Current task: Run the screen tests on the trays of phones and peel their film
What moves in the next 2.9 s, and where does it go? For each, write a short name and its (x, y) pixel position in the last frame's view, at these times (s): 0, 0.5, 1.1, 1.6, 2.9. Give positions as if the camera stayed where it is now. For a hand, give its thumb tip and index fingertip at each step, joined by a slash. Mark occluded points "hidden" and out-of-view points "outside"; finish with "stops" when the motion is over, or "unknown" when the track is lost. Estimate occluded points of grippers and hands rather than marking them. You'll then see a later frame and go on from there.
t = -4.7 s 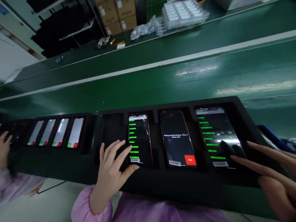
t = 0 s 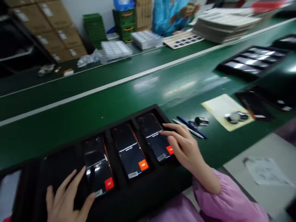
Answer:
right hand: (168, 136)/(159, 135) (173, 157)/(158, 153) (177, 158)/(160, 158) (174, 159)/(156, 158) (148, 120)/(144, 125)

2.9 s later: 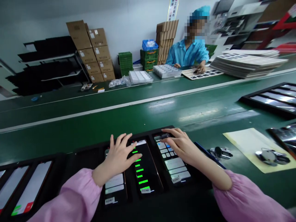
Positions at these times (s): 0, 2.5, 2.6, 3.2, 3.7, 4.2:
black tray with three phones: (132, 170) (132, 170) (132, 170) (146, 131) (152, 114) (152, 114)
black tray with four phones: (22, 190) (22, 190) (22, 190) (102, 176) (132, 171) (132, 171)
clear screen film with label: (33, 187) (33, 187) (33, 187) (115, 171) (169, 160) (169, 160)
clear screen film with label: (10, 188) (10, 188) (10, 188) (94, 175) (147, 167) (147, 167)
clear screen film with label: (3, 182) (3, 182) (3, 182) (79, 175) (119, 171) (119, 171)
clear screen film with label: outside outside outside (59, 172) (92, 167) (92, 167)
left hand: (140, 158)/(137, 146) (111, 169)/(112, 155) (113, 169)/(113, 155) unknown
right hand: (167, 138)/(161, 143) (185, 157)/(174, 146) (184, 157)/(173, 146) unknown

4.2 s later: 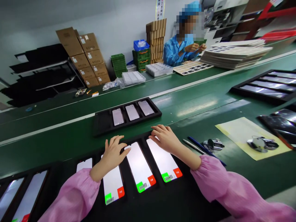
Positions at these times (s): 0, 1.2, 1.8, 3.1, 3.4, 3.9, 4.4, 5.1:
clear screen film with label: (164, 159) (168, 167) (157, 145) (157, 158) stops
clear screen film with label: (140, 166) (140, 166) (140, 166) (139, 183) (137, 155) (136, 147) (135, 159) (135, 159)
clear screen film with label: (113, 182) (113, 182) (113, 182) (113, 182) (113, 182) (113, 182) (109, 219) (112, 169)
left hand: (128, 148)/(128, 148) (139, 170)/(148, 174) (131, 149)/(130, 148) (103, 180)/(108, 182) (104, 155)/(104, 156) (106, 159)/(106, 161) outside (79, 162)/(81, 162)
right hand: (150, 137)/(153, 135) (189, 184)/(179, 189) (160, 139)/(160, 141) (155, 194)/(155, 204) (138, 148)/(139, 151) (138, 142)/(141, 142) (129, 206)/(122, 209) (115, 162)/(114, 165)

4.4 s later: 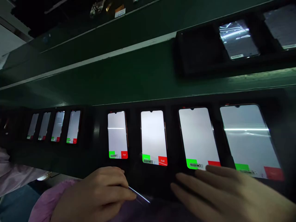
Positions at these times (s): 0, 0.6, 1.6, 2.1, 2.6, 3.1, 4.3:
clear screen film with label: (149, 176) (151, 130) (155, 140) stops
clear screen film with label: (117, 135) (117, 135) (117, 135) (100, 144) (111, 136) (120, 104) (113, 122)
left hand: (123, 192)/(137, 199) (111, 114)/(112, 114) (91, 181)/(101, 181) (85, 137)/(90, 137) (96, 123)/(100, 121) (97, 142)/(101, 136) (102, 159)/(107, 150)
right hand: (194, 198)/(174, 186) (162, 128)/(158, 130) unknown

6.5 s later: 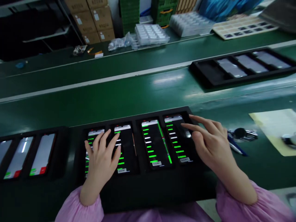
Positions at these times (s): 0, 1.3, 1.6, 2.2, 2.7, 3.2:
left hand: (116, 145)/(118, 134) (112, 173)/(110, 155) (117, 169)/(117, 152) (80, 188)/(83, 171) (112, 181)/(108, 162) (120, 151)/(118, 141)

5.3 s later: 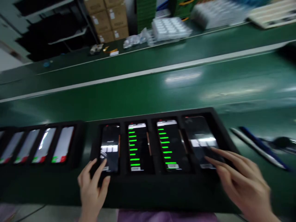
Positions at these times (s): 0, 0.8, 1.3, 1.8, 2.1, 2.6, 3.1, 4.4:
right hand: (218, 164)/(207, 160) (220, 164)/(208, 159) (196, 158)/(188, 147) (187, 171)/(179, 161) (185, 169)/(177, 160) (184, 168)/(178, 161) (183, 168)/(177, 160) (140, 155)/(141, 145)

